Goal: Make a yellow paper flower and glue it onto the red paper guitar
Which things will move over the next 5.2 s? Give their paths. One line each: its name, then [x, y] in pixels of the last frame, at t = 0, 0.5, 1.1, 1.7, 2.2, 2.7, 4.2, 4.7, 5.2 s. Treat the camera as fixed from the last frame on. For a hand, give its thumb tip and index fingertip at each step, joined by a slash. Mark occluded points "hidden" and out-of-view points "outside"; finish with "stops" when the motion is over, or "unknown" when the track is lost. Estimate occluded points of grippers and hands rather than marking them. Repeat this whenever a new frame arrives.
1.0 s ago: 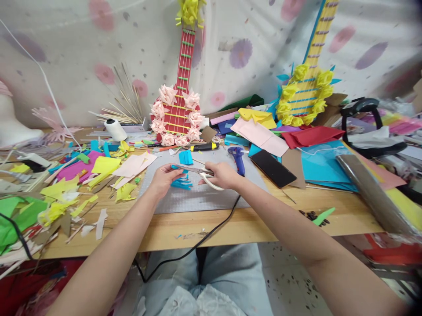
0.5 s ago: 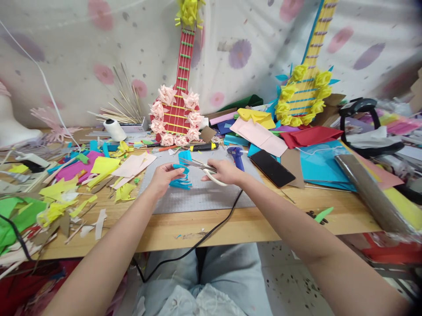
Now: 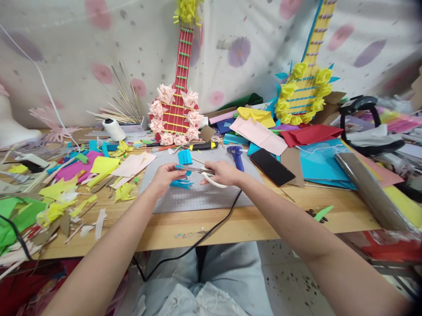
white-handled scissors: [204, 174] [205, 173] [201, 157] [201, 155] [197, 163] [191, 167] [196, 173] [202, 169] [198, 170]
small blue paper strip: [182, 169] [183, 169] [186, 169] [187, 167] [188, 174] [184, 165] [182, 160] stops
left hand: [187, 172]/[186, 169] [188, 172]/[186, 169] [187, 168]/[187, 167] [185, 163]/[185, 165] [193, 178]/[191, 173] [191, 181]/[190, 177] [180, 162]/[181, 161] [182, 163]/[180, 163] [185, 163]/[184, 161]
right hand: [201, 184]/[207, 175] [201, 181]/[210, 175] [188, 170]/[196, 164] [190, 169]/[198, 163] [193, 175]/[195, 169] [190, 174]/[190, 168] [190, 180]/[200, 173] stops

